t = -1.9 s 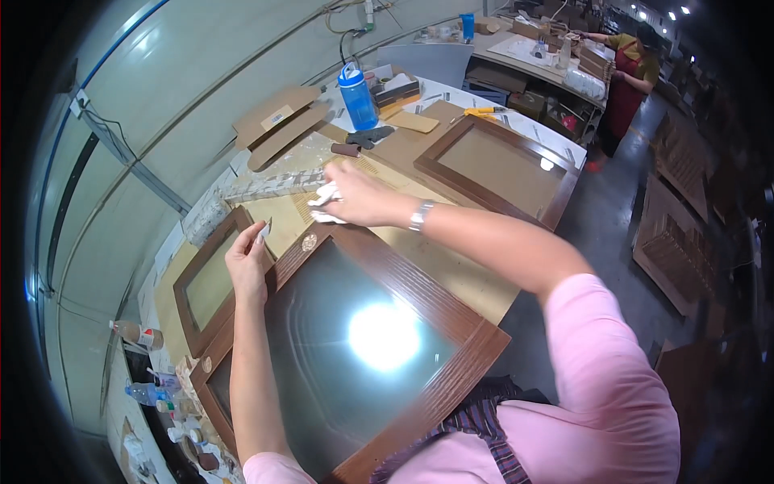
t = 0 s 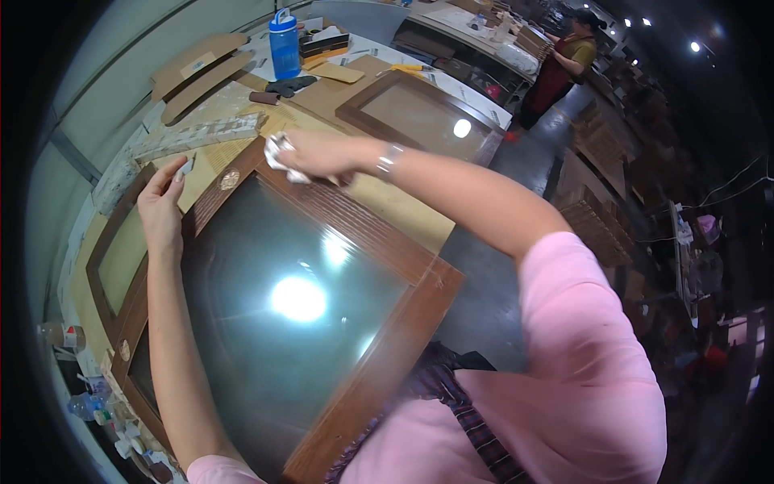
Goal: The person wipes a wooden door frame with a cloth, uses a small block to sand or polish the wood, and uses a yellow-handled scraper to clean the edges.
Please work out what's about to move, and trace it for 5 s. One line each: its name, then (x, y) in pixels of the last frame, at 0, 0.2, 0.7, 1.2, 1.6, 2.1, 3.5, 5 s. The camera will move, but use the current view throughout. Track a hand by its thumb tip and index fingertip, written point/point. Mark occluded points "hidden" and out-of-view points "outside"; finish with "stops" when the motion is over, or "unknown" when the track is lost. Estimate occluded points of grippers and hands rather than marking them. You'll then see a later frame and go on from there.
stained white cloth: (282, 156) (256, 140) (474, 234) (447, 250) (459, 261) (495, 178) (440, 266) (363, 340)
large wooden door frame with glass: (284, 312) (284, 312) (284, 312) (284, 312) (284, 312) (284, 312) (229, 327) (234, 339)
small gray sanding block: (186, 167) (181, 169) (186, 168) (189, 164) (153, 353) outside hidden hidden
left hand: (179, 174)/(183, 159) (175, 178)/(179, 163) (179, 175)/(184, 160) (181, 171)/(186, 157) (155, 170)/(159, 169) outside (422, 317)/(430, 288) (423, 334)/(427, 305)
right hand: (281, 158)/(300, 168) (258, 144)/(268, 153) (486, 244)/(480, 235) (463, 255)/(463, 246) (459, 271)/(462, 248) (516, 161)/(500, 144) (294, 198)/(283, 183) (253, 216)/(228, 217)

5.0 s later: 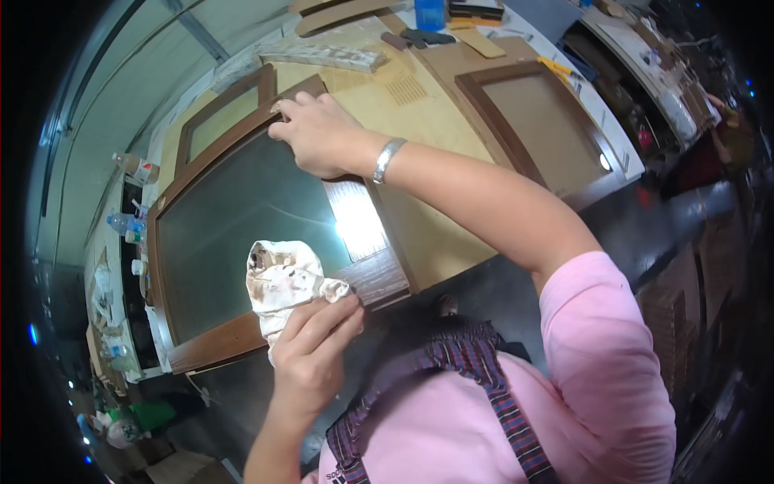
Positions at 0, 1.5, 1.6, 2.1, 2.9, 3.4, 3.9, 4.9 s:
stained white cloth: (288, 287) (192, 347) (183, 384) (271, 333) (338, 306) (360, 251) (362, 243) (355, 246)
large wooden door frame with glass: (260, 230) (271, 223) (266, 225) (273, 221) (268, 228) (257, 200) (253, 172) (263, 220)
left hand: (351, 323)/(366, 300) (208, 362)/(204, 350) (161, 382)/(158, 371) (255, 358)/(242, 329) (314, 312)/(291, 266) (356, 293)/(344, 246) (316, 288)/(320, 260) (295, 268)/(313, 251)
right hand: (297, 141)/(279, 133) (314, 133)/(290, 126) (314, 129)/(289, 125) (319, 127)/(296, 127) (306, 138)/(285, 132) (285, 155)/(276, 140) (279, 154)/(269, 141) (317, 136)/(297, 130)

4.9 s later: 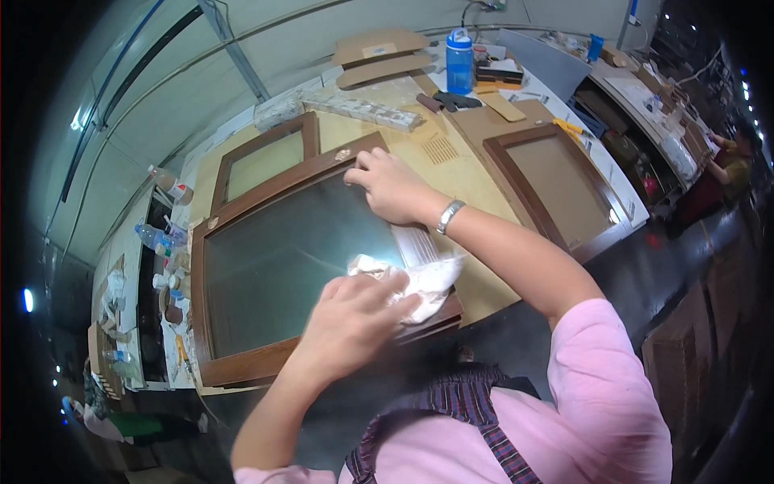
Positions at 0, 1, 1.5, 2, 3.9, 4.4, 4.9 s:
stained white cloth: (411, 286) hidden hidden hidden hidden hidden (316, 229)
large wooden door frame with glass: (302, 260) (371, 211) (380, 218) (341, 234) (331, 226) (335, 222) (302, 268)
left hand: (354, 302)/(374, 287) (290, 201)/(297, 189) (318, 187)/(322, 175) (210, 243)/(211, 231) (196, 254)/(191, 251) (263, 249)/(266, 235) (228, 258)/(216, 203)
right hand: (371, 189)/(353, 182) (341, 189)/(348, 151) (351, 182)/(355, 149) (337, 200)/(344, 171) (319, 194)/(325, 172) (320, 188)/(327, 167) (337, 239)/(329, 202)

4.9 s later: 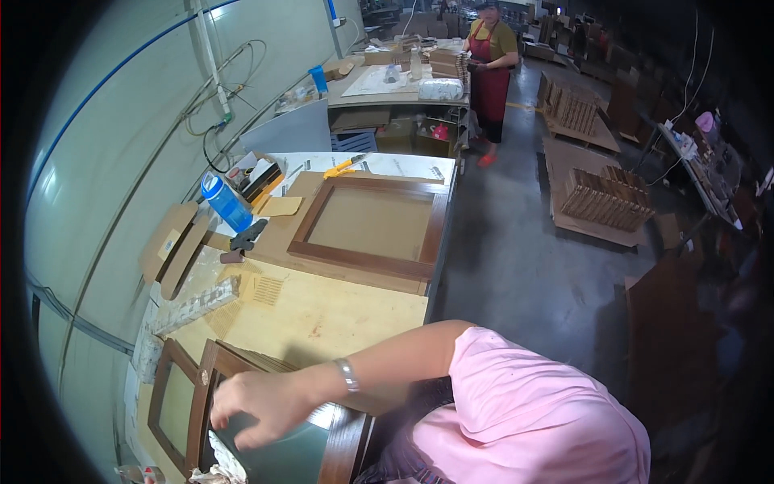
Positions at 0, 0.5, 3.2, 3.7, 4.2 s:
stained white cloth: (223, 465) (201, 480) outside outside outside
large wooden door frame with glass: (281, 445) (281, 445) (281, 445) (274, 467) (283, 453)
right hand: (250, 446)/(224, 427) outside (382, 455)/(274, 426) (267, 383)/(262, 349) (254, 368)/(253, 361)

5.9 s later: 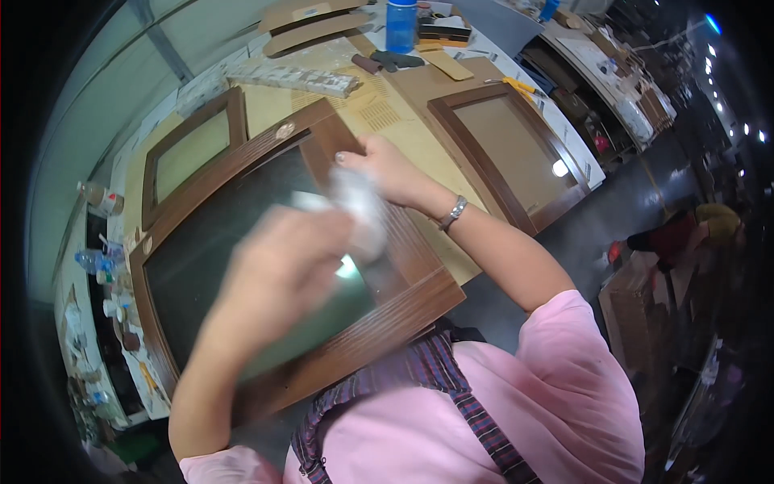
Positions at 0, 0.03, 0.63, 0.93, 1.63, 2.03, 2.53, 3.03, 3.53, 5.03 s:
stained white cloth: (351, 212) (405, 245) (176, 358) (170, 346) (170, 403) (170, 403) (143, 357) (80, 352) (82, 330) (178, 463)
large wooden door frame with glass: (272, 260) (267, 261) (269, 276) (262, 268) (271, 273) (265, 264) (251, 278) (150, 238) (134, 151) (203, 340)
left hand: (303, 291)/(317, 253) (366, 324)/(390, 276) (171, 361)/(169, 354) (157, 352)/(148, 334) (437, 441)/(403, 389) (229, 344)/(203, 311) (148, 341)/(152, 351) (66, 324)/(70, 323) (51, 334)/(48, 306) (142, 402)/(153, 389)
right hand: (330, 159)/(337, 163) (331, 159)/(336, 165) (333, 157)/(342, 158) (324, 159)/(334, 157) (335, 153)/(343, 161) (340, 153)/(348, 160) (332, 119)/(332, 131) outside (288, 4)/(302, 2) (398, 190)/(356, 178)

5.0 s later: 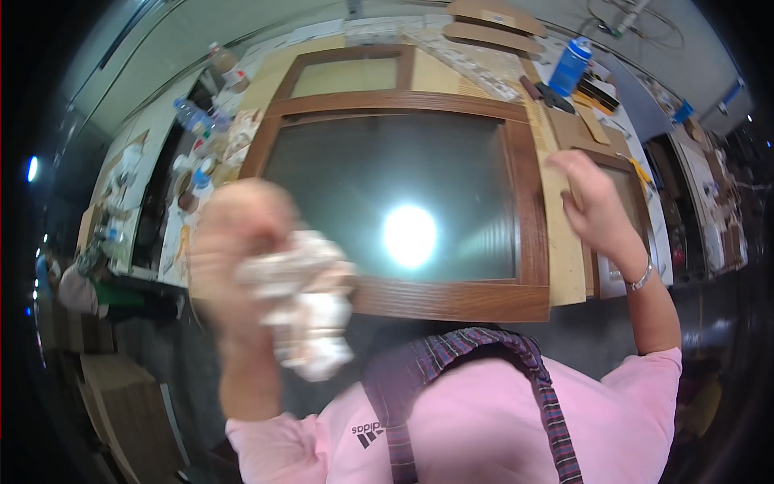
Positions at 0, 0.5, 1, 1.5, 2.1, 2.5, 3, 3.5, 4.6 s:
stained white cloth: (308, 296) (211, 270) (227, 311) (224, 323) (306, 253) (296, 261) (304, 260) (300, 258) (290, 268)
large wooden door frame with glass: (393, 200) (372, 202) (364, 206) (307, 207) (310, 209) (309, 212) stops
small gray sanding block: hidden hidden hidden (149, 278) (191, 250) (181, 224) (187, 244) (185, 236) (199, 318)
left hand: (243, 220)/(267, 218) (208, 271)/(201, 264) (216, 296)/(217, 281) (221, 270)/(223, 247) (201, 249)/(197, 245) (209, 227)/(208, 208) (217, 252)/(215, 238) (215, 240)/(215, 228) (215, 332)/(213, 315)
right hand: (569, 192)/(550, 165) (498, 146)/(518, 132) (503, 143)/(514, 125) (332, 304)/(306, 231) (348, 274)/(338, 256) (328, 276)/(332, 262) (329, 281)/(334, 269) stops

